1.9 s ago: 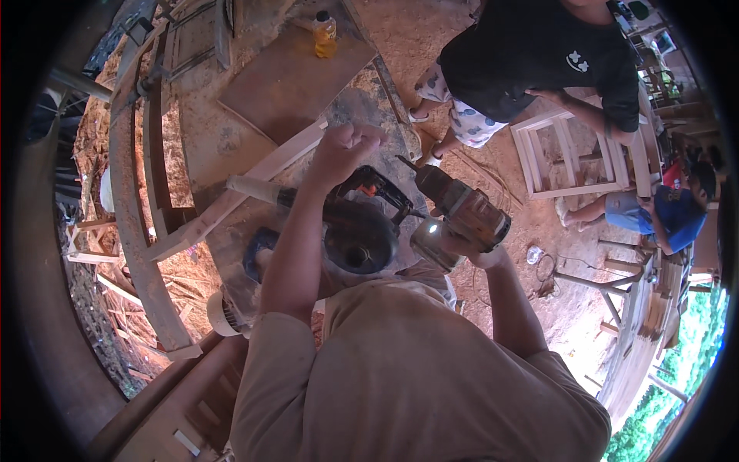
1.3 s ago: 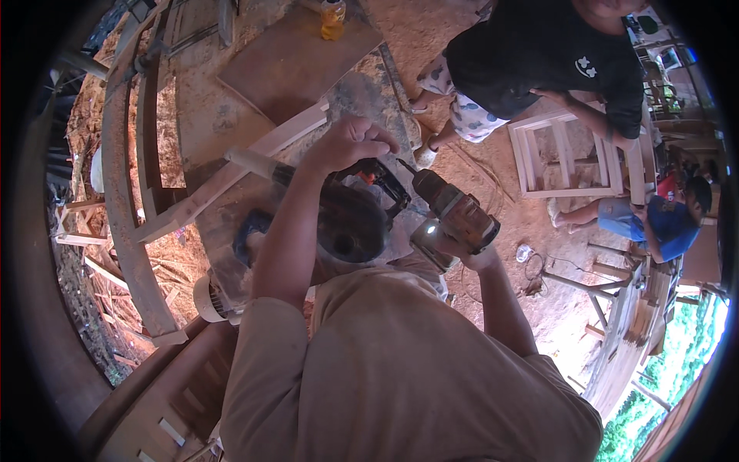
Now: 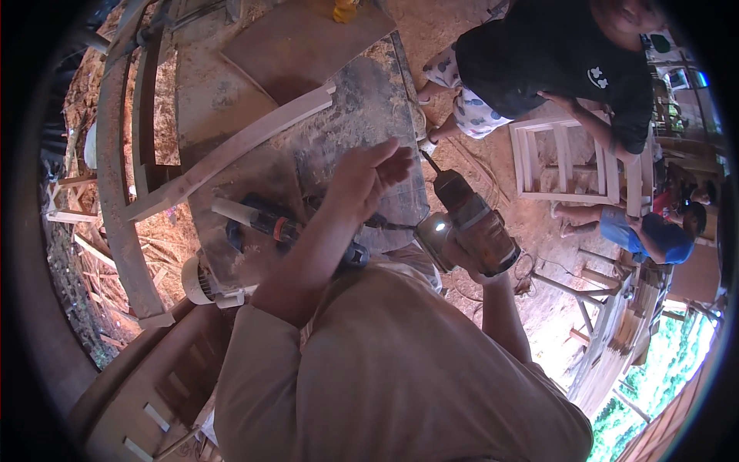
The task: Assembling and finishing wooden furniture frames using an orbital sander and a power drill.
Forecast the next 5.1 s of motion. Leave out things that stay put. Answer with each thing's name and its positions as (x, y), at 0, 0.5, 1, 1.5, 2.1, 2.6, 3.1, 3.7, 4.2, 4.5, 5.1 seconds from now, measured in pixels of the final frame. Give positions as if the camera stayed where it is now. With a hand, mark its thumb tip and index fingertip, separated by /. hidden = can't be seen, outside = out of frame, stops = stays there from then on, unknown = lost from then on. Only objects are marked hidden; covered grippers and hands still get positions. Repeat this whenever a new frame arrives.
orange cordless drill: (473, 229) (464, 236) (459, 238) (458, 241) (463, 263) (463, 264) (451, 262) (456, 263) (470, 241) (446, 163) (416, 160)
dark blue electric blower with pale nozzle: (296, 233) (296, 233) (296, 233) (296, 233) (296, 233) (296, 233) (296, 233) (296, 233) (296, 233) (327, 240) (331, 240)
left hand: (390, 134)/(399, 145) (402, 146)/(413, 149) (401, 149)/(414, 153) (398, 152)/(410, 155) (419, 180)/(432, 182) (414, 179)/(428, 181) (411, 178)/(414, 184) (406, 176)/(409, 186) (248, 167)/(254, 168) (272, 212)/(265, 204) (262, 200)/(262, 202)
right hand: (447, 242)/(453, 233) (437, 249)/(443, 232) (438, 251)/(434, 234) (429, 258)/(425, 236) (429, 264)/(439, 251) (434, 269)/(442, 263) (418, 258)/(418, 239) (424, 261)/(422, 251) (443, 250)/(448, 228) (416, 175)/(421, 158) (385, 181)/(393, 164)

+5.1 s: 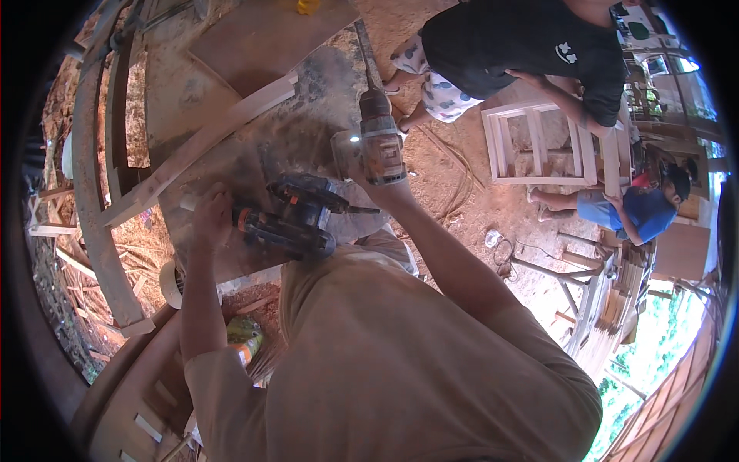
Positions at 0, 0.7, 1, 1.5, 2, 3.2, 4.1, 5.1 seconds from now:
dark blue electric blower with pale nozzle: (294, 228) (300, 261) (283, 284) (270, 310) (258, 312) (307, 260) (339, 243) (335, 238)
left hand: (227, 194)/(227, 196) (244, 240)/(241, 244) (226, 288)/(219, 295) (218, 328)/(212, 336) (212, 333)/(207, 340) (226, 231)/(220, 237) (318, 178)/(321, 175) (316, 193)/(315, 187)
right hand: (348, 166)/(356, 149) (374, 263)/(369, 243) (347, 245)/(333, 236) (308, 225)/(295, 219) (278, 202)/(273, 194) (334, 213)/(329, 204) (357, 195)/(349, 189) (350, 198)/(344, 188)

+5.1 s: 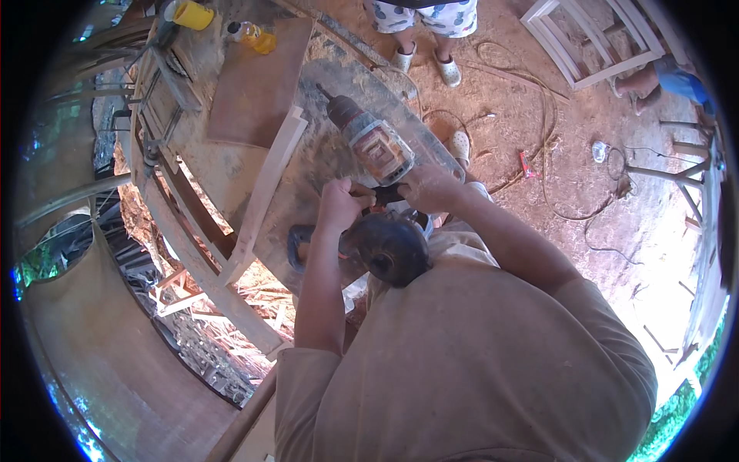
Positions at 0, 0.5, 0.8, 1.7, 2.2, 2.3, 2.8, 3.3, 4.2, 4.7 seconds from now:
dark blue electric blower with pale nozzle: (385, 243) (382, 242) (381, 243) (395, 240) (396, 245) (397, 246) (400, 245) (396, 245) (393, 240) (391, 239)
left hand: (372, 196)/(369, 190) (370, 195)/(365, 190) (375, 196)/(367, 187) (370, 182)/(369, 186) (372, 184)/(377, 193) (372, 185)/(376, 194) (371, 184)/(377, 191) (389, 196)/(384, 189) (384, 200)/(382, 192) (366, 186)/(364, 181)
right hand: (403, 187)/(397, 179) (403, 188)/(399, 184) (402, 188)/(396, 182) (395, 199)/(396, 192) (394, 199)/(396, 196) (397, 197)/(397, 192) (431, 196)/(435, 186) (429, 192)/(430, 188) (411, 187)/(407, 174) (400, 195)/(398, 185)

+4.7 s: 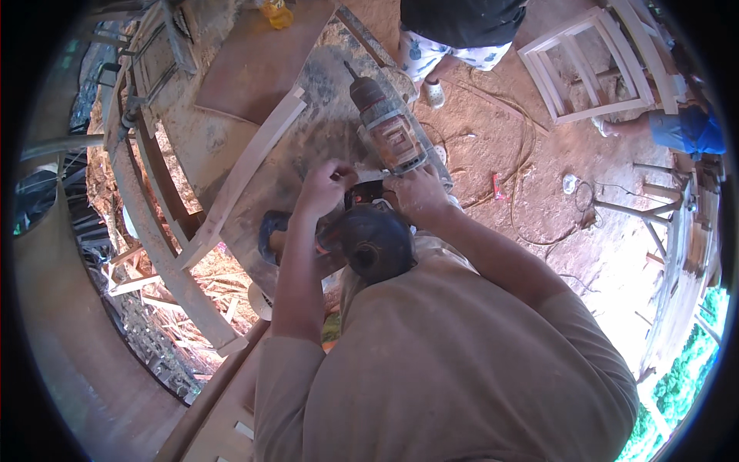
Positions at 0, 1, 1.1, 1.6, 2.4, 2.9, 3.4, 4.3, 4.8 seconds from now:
dark blue electric blower with pale nozzle: (373, 237) (380, 247) (381, 248) (384, 246) stops
left hand: (355, 179)/(353, 174) (358, 195)/(362, 187) (359, 193)/(365, 186) (346, 189)/(361, 177) (351, 190)/(365, 183) (350, 192)/(363, 181) (353, 192)/(368, 180) stops
right hand: (389, 193)/(388, 183) (392, 200)/(390, 195) (392, 200)/(390, 195) (397, 196)/(399, 192) (400, 204)/(392, 192) (399, 202)/(391, 192) (400, 194)/(400, 190) (396, 196)/(395, 188) (395, 198)/(389, 188)

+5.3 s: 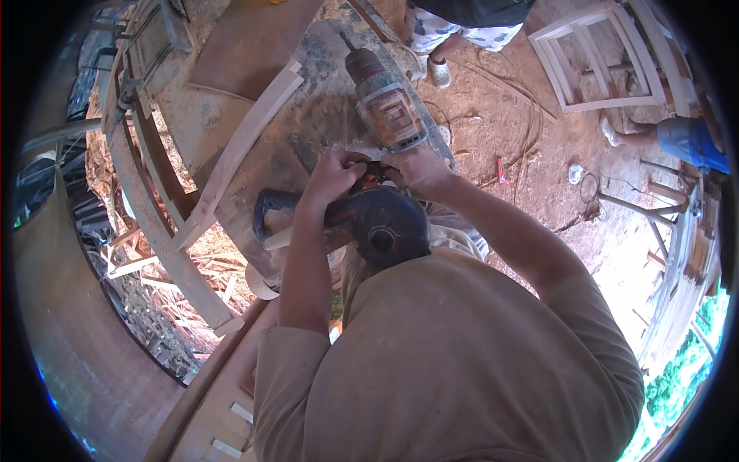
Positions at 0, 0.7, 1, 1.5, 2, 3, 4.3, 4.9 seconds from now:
dark blue electric blower with pale nozzle: (385, 221) (386, 221) (390, 222) (388, 217) (383, 217) (369, 221) (370, 220) (347, 245)
left hand: (362, 166)/(369, 158) (361, 167)/(368, 158) (363, 170)/(368, 158) (366, 162)/(370, 153) (391, 168)/(388, 159) (386, 173)/(384, 163) (442, 250)/(440, 242) (398, 241)/(387, 235)
right hand: (394, 176)/(386, 164) (401, 177)/(388, 161) (402, 177)/(386, 160) (427, 170)/(426, 153) (417, 173)/(417, 158) (399, 178)/(407, 163) (401, 183)/(399, 176) (386, 208)/(393, 196)

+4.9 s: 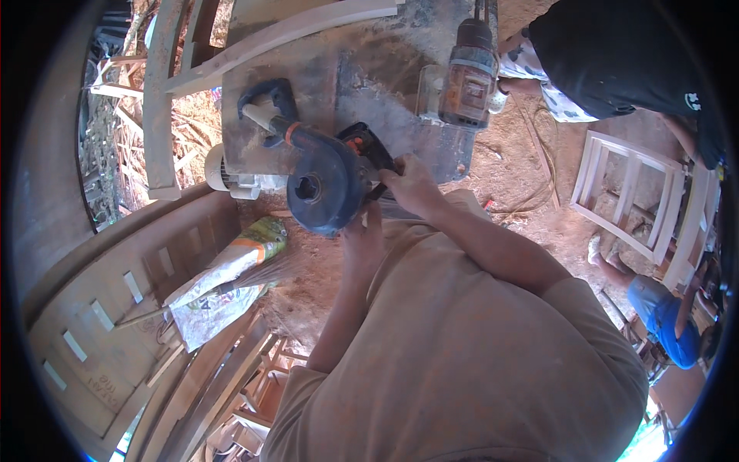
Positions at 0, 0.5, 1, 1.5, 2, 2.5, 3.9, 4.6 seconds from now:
dark blue electric blower with pale nozzle: (326, 179) (336, 182) stops
left hand: (376, 204)/(368, 193) (332, 101)/(334, 102) (359, 133)/(352, 125) (369, 126)/(361, 126) (369, 112)/(367, 116) (369, 118)/(368, 118) (366, 118)/(371, 117) (370, 135)/(381, 133)
right hand: (384, 169)/(395, 163) (383, 158)/(392, 160) (384, 153)/(389, 160) (389, 152)/(393, 163) (380, 155)/(388, 156) (384, 154)/(390, 152) (384, 155)/(390, 167) (392, 164)/(396, 159)

